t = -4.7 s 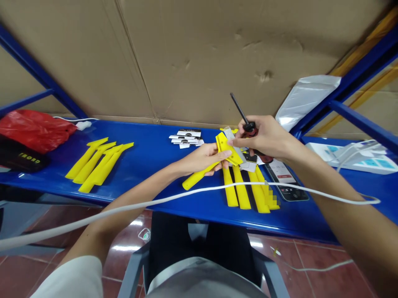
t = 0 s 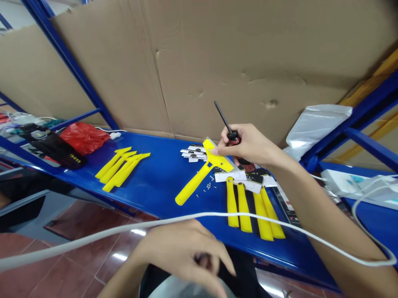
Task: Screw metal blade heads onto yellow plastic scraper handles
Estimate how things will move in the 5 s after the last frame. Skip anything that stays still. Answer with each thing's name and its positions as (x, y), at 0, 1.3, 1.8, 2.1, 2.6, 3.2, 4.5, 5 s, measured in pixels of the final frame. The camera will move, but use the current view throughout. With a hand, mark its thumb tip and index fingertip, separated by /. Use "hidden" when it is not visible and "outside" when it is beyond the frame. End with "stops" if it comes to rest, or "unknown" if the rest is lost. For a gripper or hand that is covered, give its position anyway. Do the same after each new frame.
yellow plastic scraper with metal blade: (202, 173) (226, 192) (221, 192) (218, 193) (211, 194) (207, 197) (210, 180) (204, 186)
red and black screwdriver: (234, 137) (233, 152) (227, 154) (225, 155) (219, 157) (217, 159) (228, 145) (219, 152)
right hand: (208, 155)/(228, 144) (222, 170)/(223, 164) (218, 168)/(218, 164) (215, 169)/(215, 165) (209, 172)/(210, 166) (208, 172)/(209, 169) (214, 157)/(212, 151) (208, 163)/(205, 158)

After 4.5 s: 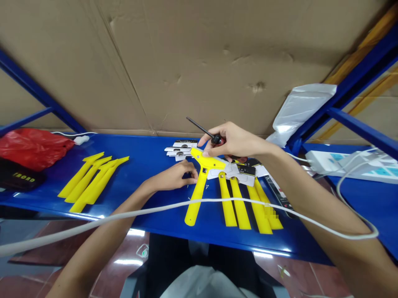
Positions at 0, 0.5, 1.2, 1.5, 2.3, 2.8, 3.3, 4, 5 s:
yellow plastic scraper with metal blade: (200, 183) (194, 190) (184, 185) (183, 183) (192, 152) (192, 151) (175, 156) (177, 162) (178, 165)
red and black screwdriver: (216, 139) (207, 148) (204, 149) (204, 147) (219, 128) (216, 131) (226, 122) (222, 127) (221, 137)
left hand: (198, 176)/(196, 176) (187, 152)/(186, 153) (199, 168)/(197, 168) (194, 161)/(193, 158) (191, 163)/(200, 144) (191, 162)/(203, 148) (181, 153)/(182, 137) (181, 160)/(182, 142) (182, 164)/(184, 146)
right hand: (202, 155)/(199, 148) (196, 163)/(192, 157) (193, 163)/(193, 156) (191, 161)/(191, 153) (197, 137)/(201, 130) (192, 138)/(200, 134) (201, 128)/(205, 128) (199, 143)/(204, 137) (204, 148)/(196, 144)

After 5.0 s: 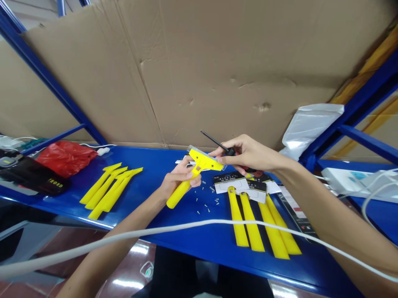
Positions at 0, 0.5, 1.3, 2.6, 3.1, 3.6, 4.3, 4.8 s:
yellow plastic scraper with metal blade: (190, 177) (189, 174) (183, 166) (187, 170) stops
red and black screwdriver: (231, 152) (227, 155) (229, 179) (257, 143) (247, 144) (240, 148) stops
left hand: (194, 176)/(196, 159) (196, 168)/(194, 156) (188, 159)/(184, 148) (192, 165)/(190, 155) (194, 165)/(193, 155) stops
right hand: (215, 162)/(207, 158) (215, 164)/(208, 154) (232, 189)/(230, 184) (249, 153)/(248, 144) (243, 155)/(242, 144) (237, 156)/(235, 149) stops

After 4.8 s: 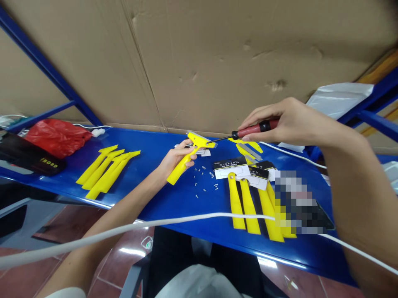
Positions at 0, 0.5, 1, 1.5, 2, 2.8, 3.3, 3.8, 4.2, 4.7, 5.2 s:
red and black screwdriver: (246, 132) (246, 132) (243, 133) (238, 135) (239, 133) (263, 101) (241, 123) (236, 125) (234, 125) (238, 124) (233, 123)
right hand: (241, 141)/(240, 135) (241, 140)/(239, 134) (240, 142)/(236, 136) (235, 145)/(234, 136) (238, 140)/(237, 135) (256, 110)/(262, 99) (236, 130)/(236, 124) (233, 130)/(233, 118) (232, 132)/(232, 117) (232, 132)/(233, 117) (228, 134)/(220, 109)

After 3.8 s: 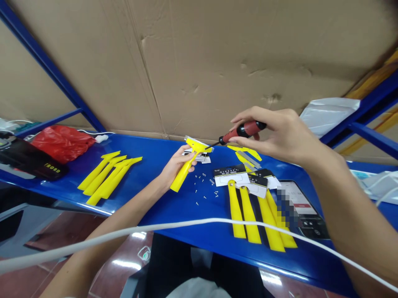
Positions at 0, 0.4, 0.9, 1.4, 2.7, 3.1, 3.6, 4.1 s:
yellow plastic scraper with metal blade: (188, 162) (188, 163) (190, 166) (192, 168) stops
left hand: (197, 155)/(194, 147) (197, 156)/(193, 148) (201, 158)/(196, 150) (202, 158)/(198, 151) (204, 161)/(198, 153) (202, 159)/(195, 153) stops
right hand: (232, 140)/(232, 129) (231, 141)/(231, 128) (231, 142)/(232, 128) (228, 144)/(220, 121) (237, 154)/(222, 118) (230, 154)/(221, 121) (229, 151)/(221, 127) (227, 151)/(224, 127)

